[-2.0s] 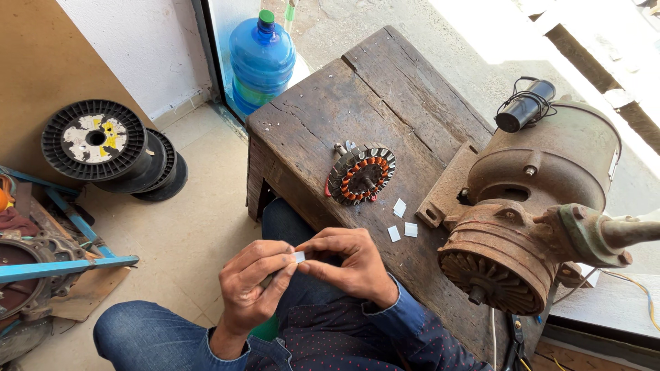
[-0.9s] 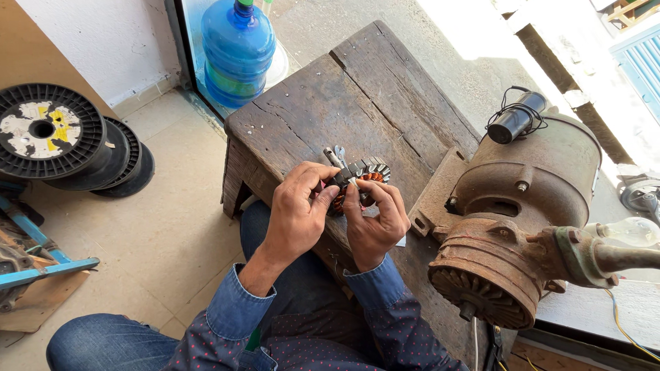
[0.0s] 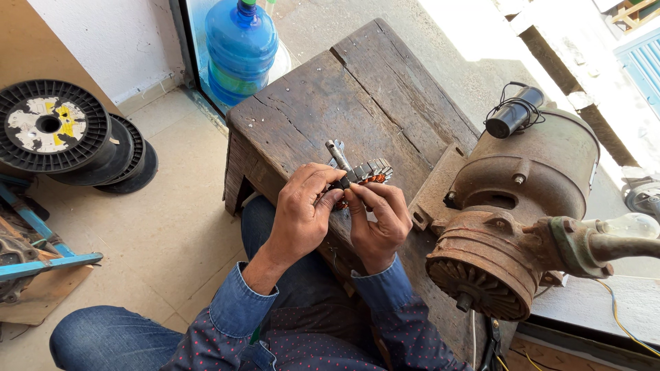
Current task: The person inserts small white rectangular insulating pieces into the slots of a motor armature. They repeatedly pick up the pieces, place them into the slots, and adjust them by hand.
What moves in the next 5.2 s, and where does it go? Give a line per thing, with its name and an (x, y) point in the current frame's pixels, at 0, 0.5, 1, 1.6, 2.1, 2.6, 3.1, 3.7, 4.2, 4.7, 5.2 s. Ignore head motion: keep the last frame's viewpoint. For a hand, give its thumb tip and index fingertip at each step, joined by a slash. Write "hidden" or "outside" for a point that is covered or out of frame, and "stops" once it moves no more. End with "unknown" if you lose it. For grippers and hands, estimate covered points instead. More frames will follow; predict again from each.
motor armature with copper windings: (357, 181) (359, 186) (357, 193) (366, 202) (367, 209) (367, 208) (365, 211) (362, 216) (362, 219) (364, 217) (364, 203)
left hand: (340, 190)/(342, 174) (347, 203)/(348, 183) (348, 207)/(343, 174) (355, 205)/(346, 198) (359, 210)/(359, 196) (375, 215)/(375, 194) (368, 216)/(370, 191) (358, 234)/(356, 215) (359, 237)/(358, 221) (360, 234)/(359, 217) (364, 212)/(364, 188)
right hand: (347, 190)/(358, 184) (353, 200)/(366, 192) (362, 205)/(379, 184) (367, 208)/(379, 186) (371, 215)/(386, 200) (380, 213)/(387, 194) (380, 215)/(388, 197) (365, 239)/(381, 226) (366, 242)/(382, 229) (368, 238)/(384, 225) (374, 223)/(403, 201)

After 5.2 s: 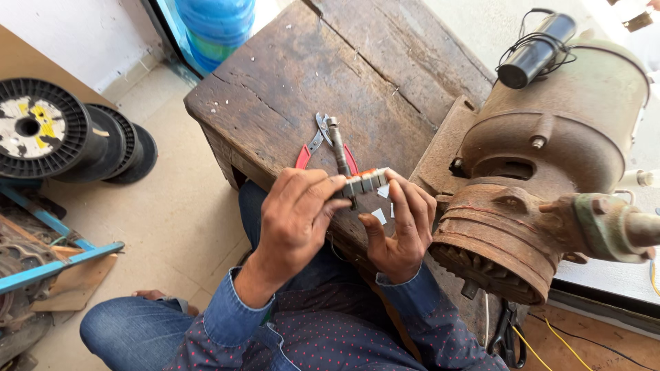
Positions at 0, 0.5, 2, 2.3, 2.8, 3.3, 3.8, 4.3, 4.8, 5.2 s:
motor armature with copper windings: (350, 185) (344, 168) (332, 168) stops
small white insulating piece: (378, 216) (378, 216) (378, 216) hidden hidden hidden (379, 224) (284, 263) (207, 303) (207, 311)
left hand: (345, 200)/(340, 176) (339, 168)/(328, 149) (244, 295)/(239, 284) (230, 303)/(223, 291) (230, 300)/(224, 287) (234, 299)/(229, 287) (232, 301)/(226, 287) (244, 314)/(234, 306) (198, 351)/(180, 355) (187, 354)/(175, 358)
right hand: (360, 210)/(392, 183) (368, 215)/(379, 188) (388, 253)/(392, 230) (384, 240)/(369, 215) (376, 232)/(367, 207) (387, 242)/(373, 218) (380, 239)/(373, 225) (279, 281)/(280, 262) (204, 318)/(197, 298) (206, 342)/(196, 337)

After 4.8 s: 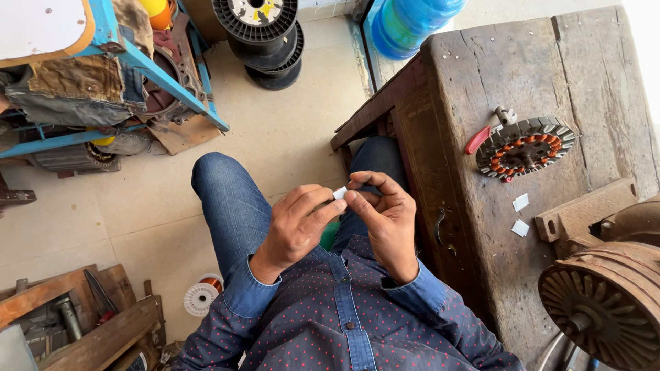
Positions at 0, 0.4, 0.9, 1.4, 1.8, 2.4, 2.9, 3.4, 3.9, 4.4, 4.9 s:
small white insulating piece: (340, 193) (344, 196) (351, 204) (357, 212) (355, 215) (359, 221) (365, 219) (383, 211) (416, 202) (453, 189) (540, 141)
left hand: (338, 213)/(341, 202) (337, 207)/(336, 201) (344, 219)/(344, 211) (352, 222)/(350, 220) (352, 224)/(347, 220) (358, 232)/(355, 223) (360, 222)/(361, 217) (374, 215)/(375, 210) (407, 203)/(408, 199) (449, 192)/(451, 185) (513, 134)/(526, 113)
right hand: (351, 195)/(355, 178) (351, 209)/(354, 199) (353, 217)/(359, 208) (359, 218)/(367, 213) (359, 224)/(364, 214) (361, 227)/(366, 217) (368, 227)/(372, 220) (389, 222)/(391, 216) (413, 215)/(417, 193) (447, 198)/(451, 187) (535, 145)/(549, 142)

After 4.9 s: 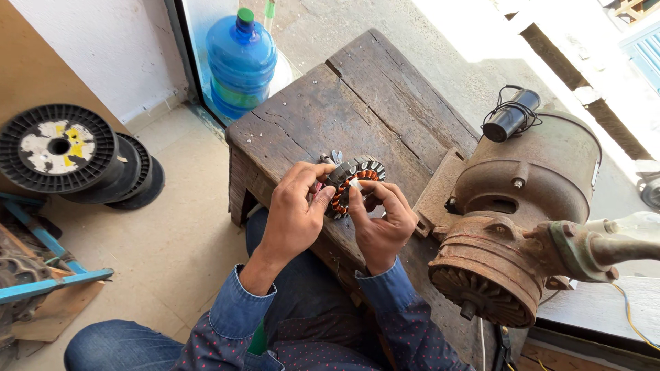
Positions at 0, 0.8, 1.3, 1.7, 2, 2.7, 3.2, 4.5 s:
motor armature with copper windings: (353, 185) (353, 186) (356, 190) (359, 198) (359, 205) (366, 217) (369, 225) (367, 228)
left hand: (332, 189)/(331, 167) (337, 195)/(339, 175) (343, 204)/(345, 182) (346, 216)/(352, 189) (349, 219)/(341, 182) (352, 229)/(347, 204) (359, 228)/(348, 227) (362, 243)/(362, 226)
right hand: (354, 187)/(362, 180) (346, 189)/(357, 188) (350, 202)/(357, 194) (355, 210)/(373, 194) (356, 222)/(373, 185) (367, 228)/(384, 205) (371, 234)/(391, 216) (369, 244)/(383, 231)

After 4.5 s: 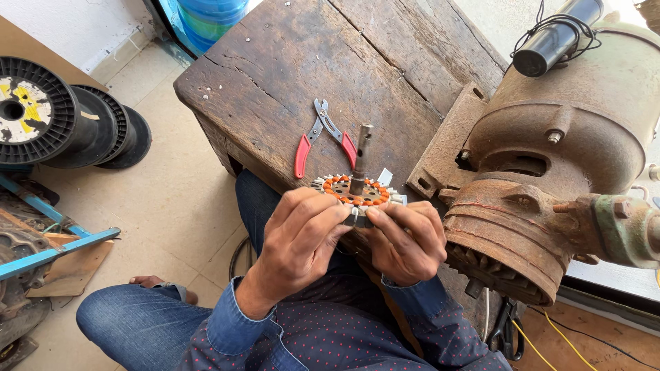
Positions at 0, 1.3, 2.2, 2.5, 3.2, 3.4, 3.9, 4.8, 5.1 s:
motor armature with copper windings: (356, 200) (357, 196) (356, 193) (357, 193) (355, 175) (353, 174) (346, 160) (335, 157) (335, 157)
small white insulating piece: (385, 177) (385, 177) (385, 177) (385, 177) (385, 177) (385, 177) (385, 177) (384, 176) (368, 193)
left hand: (348, 223)/(344, 208) (347, 223)/(345, 205) (347, 221)/(343, 203) (349, 216)/(344, 200) (348, 190)/(349, 166) (344, 183)/(343, 165) (329, 149)/(321, 129) (258, 234)/(241, 212) (258, 262)/(247, 243)
right hand: (358, 220)/(373, 209) (360, 218)/(377, 202) (358, 219)/(378, 203) (360, 217)/(380, 199) (365, 179)/(374, 156) (366, 177)/(378, 152) (360, 228)/(368, 215) (376, 183)/(390, 159) (355, 206)/(372, 181)

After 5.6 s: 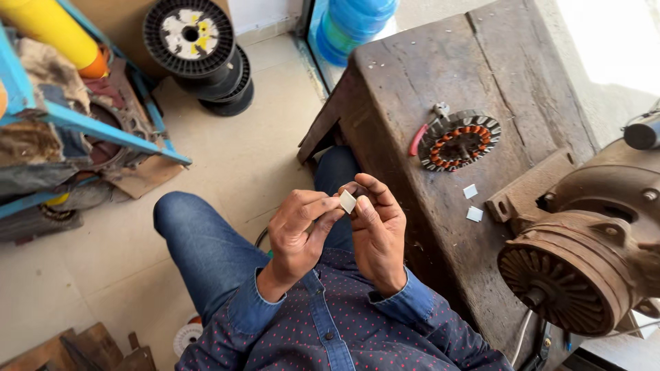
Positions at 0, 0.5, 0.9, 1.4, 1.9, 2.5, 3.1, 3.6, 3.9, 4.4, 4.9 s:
small white insulating piece: (348, 201) (330, 203) (333, 206) (332, 203) (328, 213) (329, 226) (337, 219) (353, 210) (381, 194) (451, 138) (451, 134)
left hand: (343, 210)/(335, 198) (325, 212)/(322, 206) (328, 219)/(326, 211) (327, 217)/(324, 212) (323, 222)/(319, 219) (327, 233)/(322, 227) (337, 220)/(337, 216) (355, 211)/(356, 207) (381, 198)/(382, 191) (437, 134)/(442, 114) (439, 132)/(446, 114)
right hand: (363, 202)/(359, 179) (344, 213)/(340, 201) (338, 218)/(341, 206) (332, 218)/(339, 208) (329, 224)/(333, 213) (331, 231)/(333, 222) (346, 230)/(349, 211) (358, 223)/(361, 202) (388, 201)/(391, 189) (455, 139)/(469, 132) (451, 132)/(464, 130)

